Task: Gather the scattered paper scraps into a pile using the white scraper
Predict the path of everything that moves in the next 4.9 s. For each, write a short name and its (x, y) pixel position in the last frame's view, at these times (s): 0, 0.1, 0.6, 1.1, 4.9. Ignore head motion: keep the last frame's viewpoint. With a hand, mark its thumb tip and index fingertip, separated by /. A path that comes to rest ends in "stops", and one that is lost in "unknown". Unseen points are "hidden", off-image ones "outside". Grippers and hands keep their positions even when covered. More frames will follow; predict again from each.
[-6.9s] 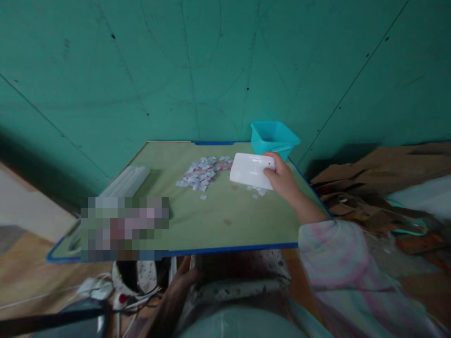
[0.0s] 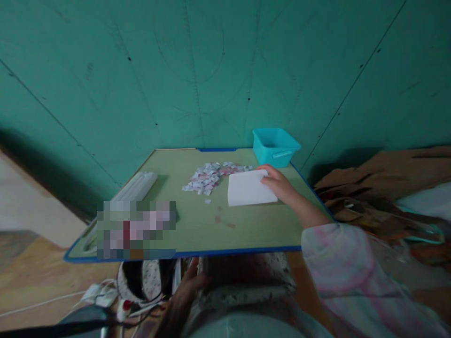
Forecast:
white plastic scraper: (252, 188) (254, 181) (255, 178) (240, 189) (234, 223)
small pink paper scrap: (218, 220) (218, 220) (218, 220) (218, 220) (221, 240)
right hand: (263, 179)/(256, 170) (266, 176)/(261, 167) (266, 176)/(261, 165) (252, 186)/(248, 174) (246, 221)/(241, 201)

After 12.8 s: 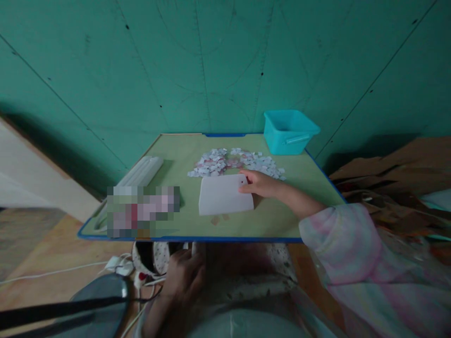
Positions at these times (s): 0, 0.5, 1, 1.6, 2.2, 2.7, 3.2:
white plastic scraper: (225, 194) (224, 201) (224, 202) (219, 205) (221, 208) (218, 202) (218, 206)
small pinkish-brown paper scrap: (216, 221) (214, 227) (216, 230) (215, 231) (217, 232) hidden hidden
small pinkish-brown paper scrap: (225, 217) (224, 226) (223, 231) stops
left hand: (204, 262)/(202, 273) (193, 246)/(198, 262) (193, 247)/(196, 268) (195, 253)/(196, 274) (199, 255)/(199, 268) (201, 249)/(203, 254) (201, 248)/(206, 251)
right hand: (237, 192)/(238, 184) (236, 200)/(238, 191) (238, 201)/(239, 195) (233, 205)/(234, 199) (235, 209)/(235, 200) (231, 203)/(234, 195) (229, 207)/(232, 201)

